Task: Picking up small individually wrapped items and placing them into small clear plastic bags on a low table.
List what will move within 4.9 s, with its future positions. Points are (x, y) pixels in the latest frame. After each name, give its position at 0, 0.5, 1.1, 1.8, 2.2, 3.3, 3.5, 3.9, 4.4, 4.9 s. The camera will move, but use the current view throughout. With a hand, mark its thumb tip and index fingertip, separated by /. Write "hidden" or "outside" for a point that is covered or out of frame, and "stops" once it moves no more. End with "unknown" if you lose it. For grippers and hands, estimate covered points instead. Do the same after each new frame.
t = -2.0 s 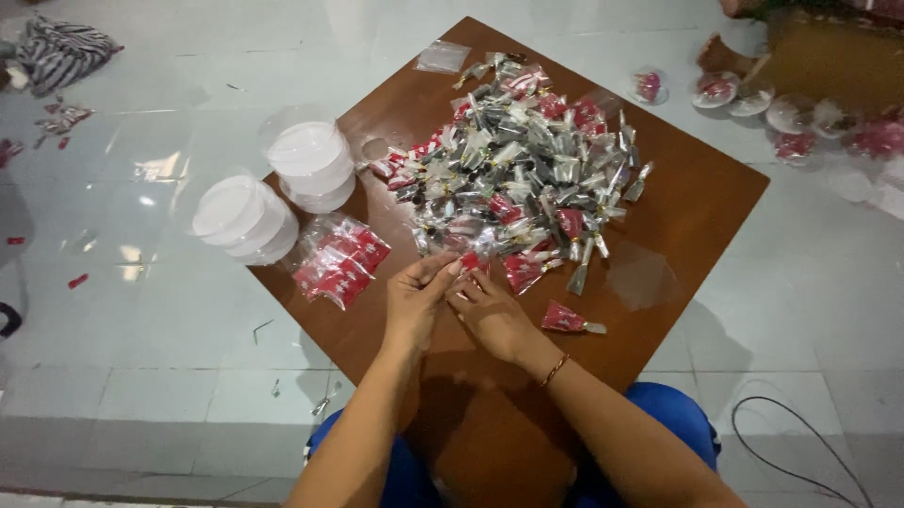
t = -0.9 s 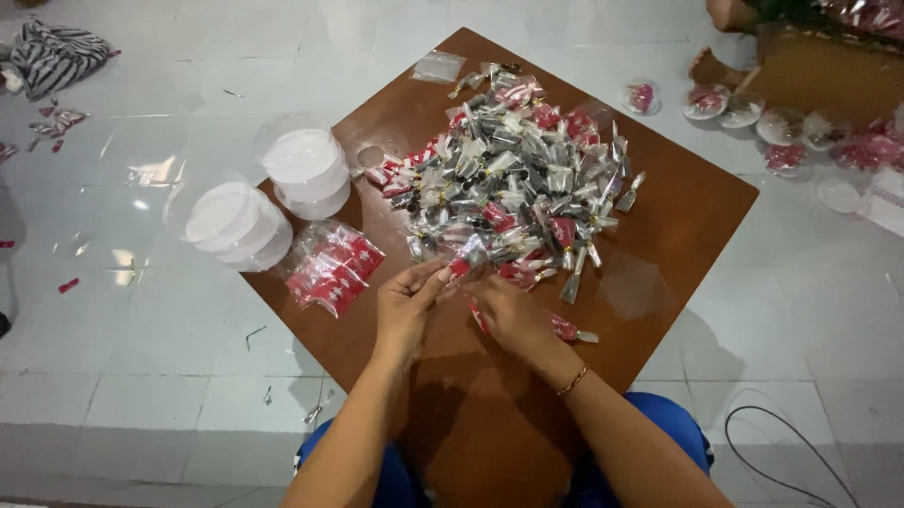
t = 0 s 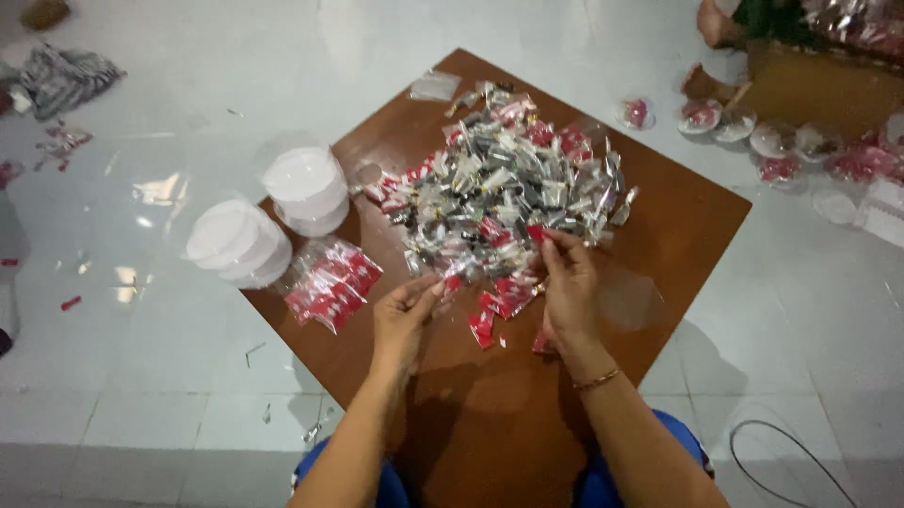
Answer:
small clear plastic bag with red contents: (458, 275) (472, 287) (475, 285) (490, 291) (490, 295) (487, 308) (483, 314) (476, 311) (448, 281) (460, 284)
small red and white wrapped item: (537, 233) (505, 266) (496, 274) (502, 279) (500, 290) (485, 311) (477, 316) (471, 313) (446, 287) (455, 291)
small red and white wrapped item: hidden hidden hidden hidden hidden hidden hidden hidden (481, 295) (513, 265)
left hand: (441, 286)/(436, 278) (457, 298)/(450, 285) (462, 301)/(455, 287) (472, 309)/(466, 292) (474, 315)/(468, 297) (484, 324)/(484, 310) (492, 328)/(492, 312) (480, 319)/(477, 300) (441, 285)/(433, 273) (449, 291)/(441, 279)
right hand: (551, 248)/(542, 237) (518, 269)/(518, 257) (506, 274)/(502, 262) (515, 280)/(509, 268) (505, 292)/(507, 278) (497, 315)/(495, 299) (489, 317)/(488, 304) (489, 308)/(487, 298) (472, 337)/(484, 319) (505, 291)/(501, 283)

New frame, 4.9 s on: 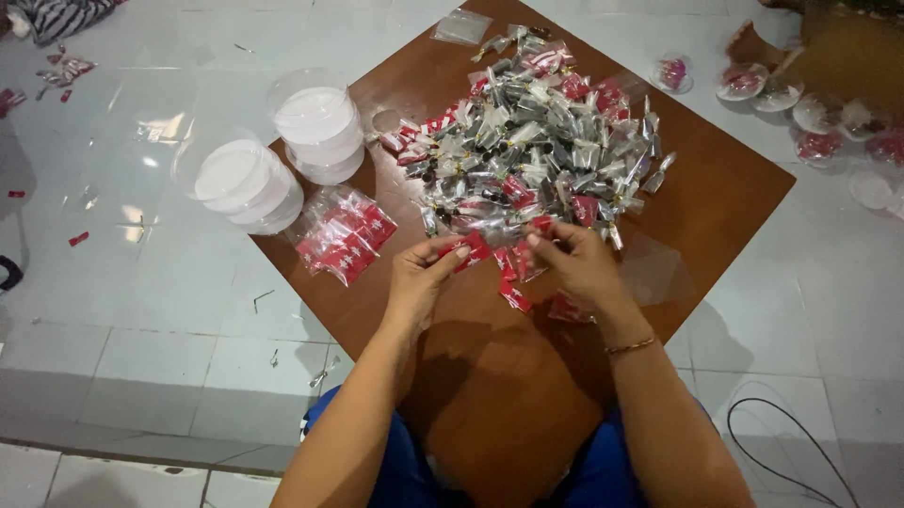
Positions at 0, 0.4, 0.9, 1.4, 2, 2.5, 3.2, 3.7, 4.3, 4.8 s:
small clear plastic bag with red contents: (480, 243) (484, 246) (497, 253) (501, 262) (503, 269) (507, 273) (502, 259) (501, 253) (496, 280) (459, 259)
small red and white wrapped item: (540, 226) (536, 219) (527, 246) (516, 251) (505, 259) (495, 269) hidden hidden hidden hidden
left hand: (469, 249)/(460, 236) (472, 252)/(464, 237) (481, 259)/(474, 244) (493, 275)/(490, 252) (505, 283)/(502, 267) (507, 283)/(506, 273) (490, 259)/(489, 255) (491, 262)/(477, 233) (495, 274)/(492, 255) (441, 252)/(440, 241)
right hand: (528, 253)/(525, 245) (540, 236)/(535, 214) (520, 246)/(519, 231) (519, 264)/(528, 236) (505, 273)/(516, 264) (511, 268)/(512, 263) (531, 238)/(515, 225) (518, 244)/(509, 237) (508, 272)/(502, 260) (510, 268)/(499, 256)

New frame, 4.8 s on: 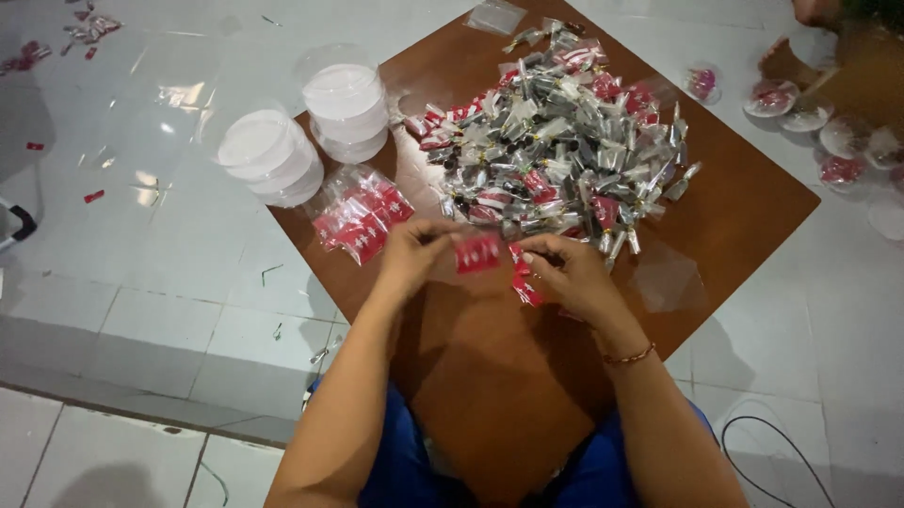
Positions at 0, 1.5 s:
small clear plastic bag with red contents: (476, 247) (409, 192)
left hand: (459, 238)/(459, 226) (401, 194)/(383, 173)
right hand: (527, 260)/(517, 247) (650, 272)/(683, 244)

